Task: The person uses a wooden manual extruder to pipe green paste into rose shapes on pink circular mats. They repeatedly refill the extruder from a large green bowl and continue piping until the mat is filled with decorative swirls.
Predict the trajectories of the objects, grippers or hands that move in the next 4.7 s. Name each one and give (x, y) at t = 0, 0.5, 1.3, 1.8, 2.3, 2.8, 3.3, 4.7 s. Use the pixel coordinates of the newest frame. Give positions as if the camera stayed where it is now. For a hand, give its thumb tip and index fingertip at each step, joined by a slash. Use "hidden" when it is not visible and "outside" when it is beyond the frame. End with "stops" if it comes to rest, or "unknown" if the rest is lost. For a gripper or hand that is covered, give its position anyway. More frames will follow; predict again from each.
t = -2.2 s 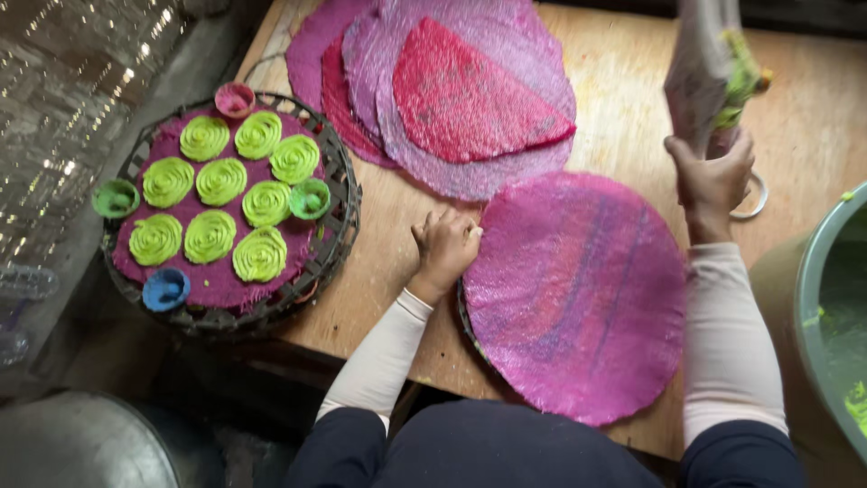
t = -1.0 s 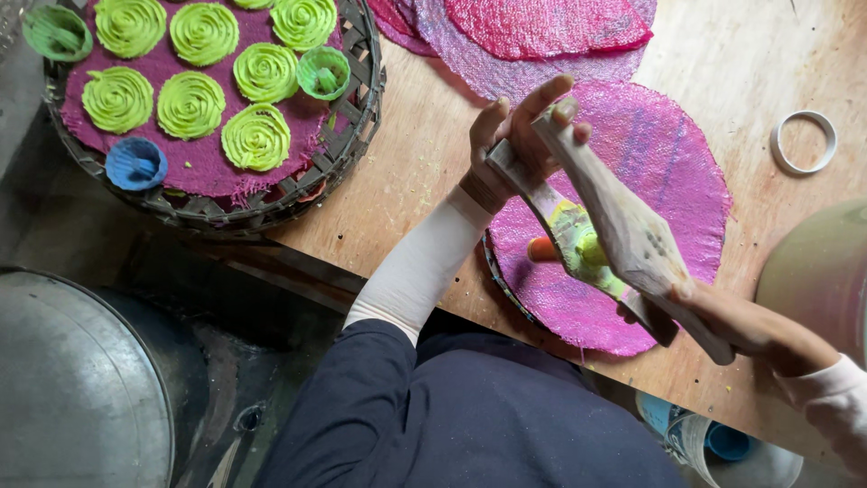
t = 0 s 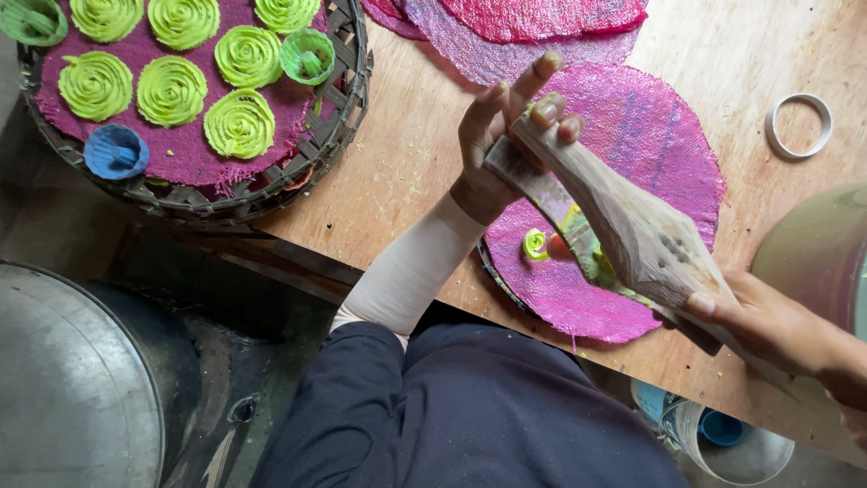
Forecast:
wooden extruder plunger with white piston: (642, 239) (640, 243) (634, 234) (577, 231) (585, 243) (653, 239) (660, 244) (676, 285)
wooden extruder barrel with orange nozzle: (583, 244) (578, 251) (580, 245) (524, 236) (539, 247) (601, 238) (607, 241) (630, 289)
left hand: (496, 87)/(552, 61) (481, 89)/(536, 66) (493, 75)/(539, 61) (422, 87)/(487, 53) (510, 224)/(516, 222) (514, 266)/(530, 255) (533, 261)/(550, 255) (592, 129)/(596, 166)
right hand: (680, 294)/(662, 302) (686, 306)/(672, 308) (675, 297)/(681, 285) (624, 297)/(619, 262) (625, 310)/(614, 300) (679, 315)/(656, 305) (683, 323)/(659, 308) (707, 322)/(698, 367)

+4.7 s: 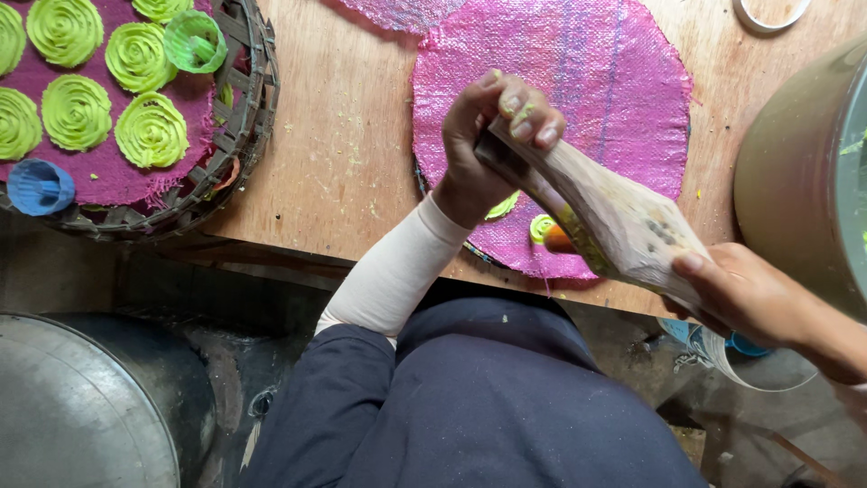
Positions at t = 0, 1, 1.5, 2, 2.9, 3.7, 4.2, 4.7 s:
wooden extruder plunger with white piston: (626, 225) (613, 229) (640, 220) (648, 201) (541, 194) (738, 358) outside outside
wooden extruder barrel with orange nozzle: (580, 239) (568, 248) (585, 217) (588, 184) (475, 203) (604, 259) (721, 274) outside
left hand: (489, 77)/(502, 117) (462, 71)/(467, 131) (469, 64)/(573, 48) (569, 188)/(568, 189) (584, 205)/(593, 126) (575, 252)/(568, 243) (790, 320)/(847, 291) outside
right hand: (678, 256)/(680, 305) (667, 267)/(669, 292) (678, 261)/(675, 252) (681, 246)/(676, 253) (629, 276)/(624, 225) (682, 341)/(742, 378) (779, 134)/(799, 120) outside

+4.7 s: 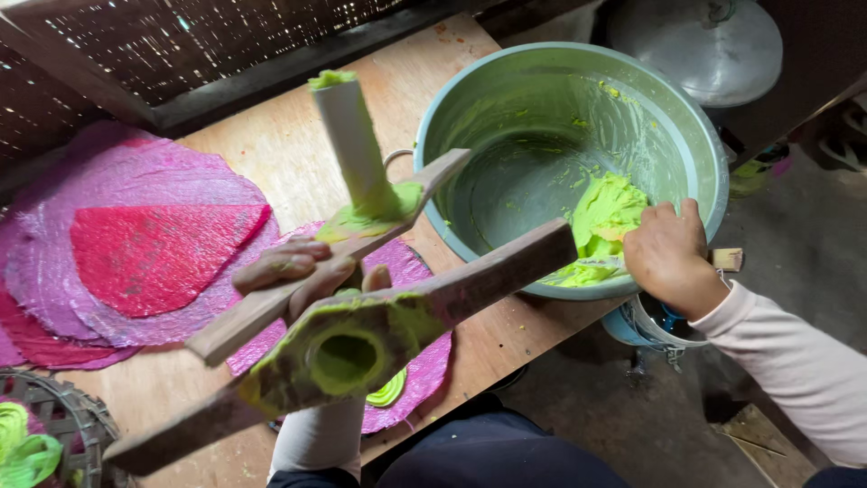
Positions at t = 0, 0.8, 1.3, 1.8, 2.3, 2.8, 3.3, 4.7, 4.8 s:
wooden extruder plunger with white piston: (368, 217) (467, 185) (508, 169) (518, 184) (518, 190) (509, 186) (515, 186) (509, 197) (509, 198)
wooden extruder barrel with orange nozzle: (345, 355) (456, 306) (518, 290) (531, 285) (524, 290) (519, 280) (516, 275) (510, 285) (514, 283)
orange plastic spatula: (660, 268) (660, 268) (684, 263) (766, 177) (687, 166) stops
left hand: (387, 283)/(351, 274) (474, 226)/(450, 223) (520, 215)/(501, 211) (536, 217)/(518, 209) (536, 222)/(514, 211) (533, 218)/(512, 202) (532, 219)/(512, 200) (527, 226)/(505, 208) (527, 225)/(506, 207)
right hand: (642, 245)/(649, 250) (721, 242)/(709, 216) (722, 266)/(704, 249) (755, 174)/(746, 175) (678, 214)/(683, 190) (615, 272)/(588, 249) (632, 251)/(628, 244) (741, 305)/(734, 259) (723, 348)/(699, 292)

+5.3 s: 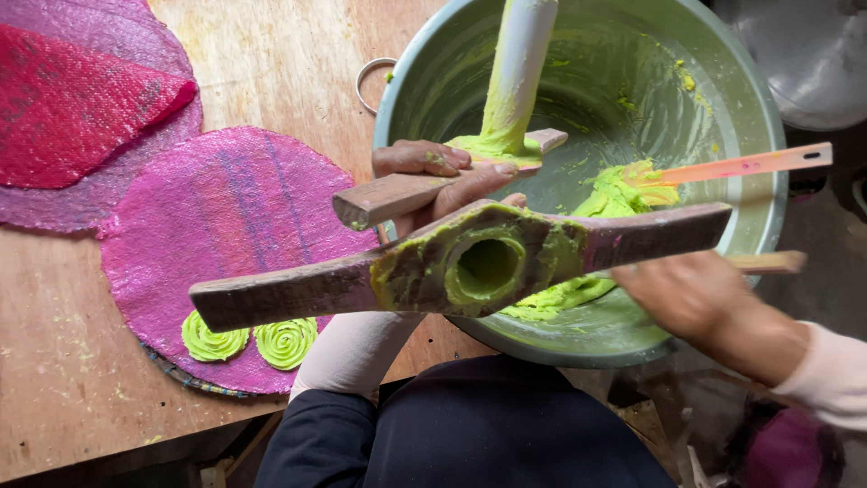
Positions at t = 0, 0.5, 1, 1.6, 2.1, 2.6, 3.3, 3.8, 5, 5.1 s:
wooden extruder plunger with white piston: (494, 153) (500, 141) (514, 143) (506, 156) (391, 146) outside outside outside outside (75, 272)
wooden extruder barrel with orange nozzle: (485, 264) (495, 258) (510, 248) (508, 257) (468, 293) (152, 348) outside outside outside outside
wooden-handled knife: (738, 264) (695, 225) (701, 248) (709, 279) (683, 315) (407, 295) outside outside (466, 347) hidden
left hand: (527, 196)/(515, 168) (527, 195)/(522, 163) (539, 210)/(545, 169) (544, 202)/(538, 164) (489, 268)/(475, 231) (148, 365)/(154, 296) outside outside outside outside
right hand: (644, 276)/(610, 257) (683, 240)/(678, 222) (668, 271)/(657, 257) (645, 276)/(643, 270) (733, 304)/(709, 278) (486, 281)/(473, 240) (246, 350)/(219, 313) (199, 298)/(188, 260) unknown

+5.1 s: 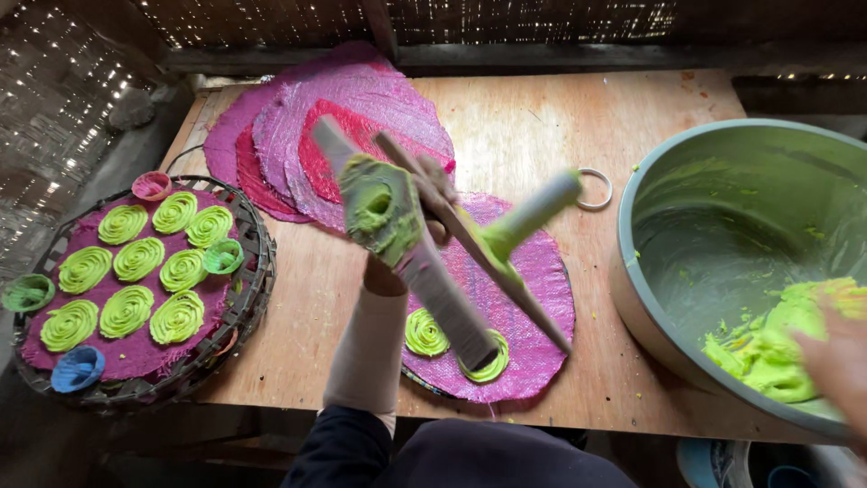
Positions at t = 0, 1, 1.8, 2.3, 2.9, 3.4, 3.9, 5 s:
wooden extruder plunger with white piston: (490, 244) (601, 312) (491, 245) (427, 268) (423, 273) (425, 274) (412, 283) (432, 293)
wooden extruder barrel with orange nozzle: (382, 211) (494, 317) (463, 274) (412, 292) (401, 301) (403, 301) (389, 310) (404, 317)
left hand: (403, 193)/(414, 197) (505, 319)/(492, 309) (290, 226)/(333, 176) (293, 242)/(315, 245) (273, 250)/(293, 255) (272, 253)/(292, 259) (261, 258)/(277, 269) (384, 309)/(386, 300)
right hand: (802, 305)/(813, 268) (587, 343)/(603, 257) (530, 282)/(529, 301) (485, 264)/(505, 305) (485, 268)/(511, 303) (483, 269)/(516, 300) (473, 283)/(503, 303) (459, 299)/(476, 310)

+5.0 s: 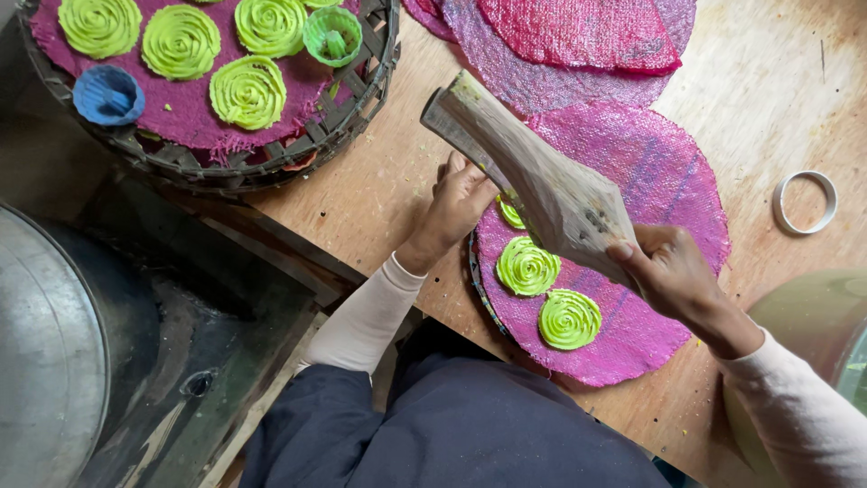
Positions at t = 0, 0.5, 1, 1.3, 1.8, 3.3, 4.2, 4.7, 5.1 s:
wooden extruder plunger with white piston: (574, 206) (585, 221) (625, 231) (643, 236) (709, 229) outside outside outside outside
wooden extruder barrel with orange nozzle: (522, 210) (528, 209) (568, 224) (584, 231) (659, 233) outside outside outside outside
left hand: (500, 182)/(505, 170) (510, 214)/(506, 210) (522, 227)/(514, 223) (538, 215)/(538, 177) (597, 66)/(644, 8) outside outside outside outside
right hand: (613, 244)/(606, 255) (626, 256)/(628, 281) (664, 269)/(663, 301) (690, 277)/(668, 307) (769, 290)/(672, 300) outside outside outside outside

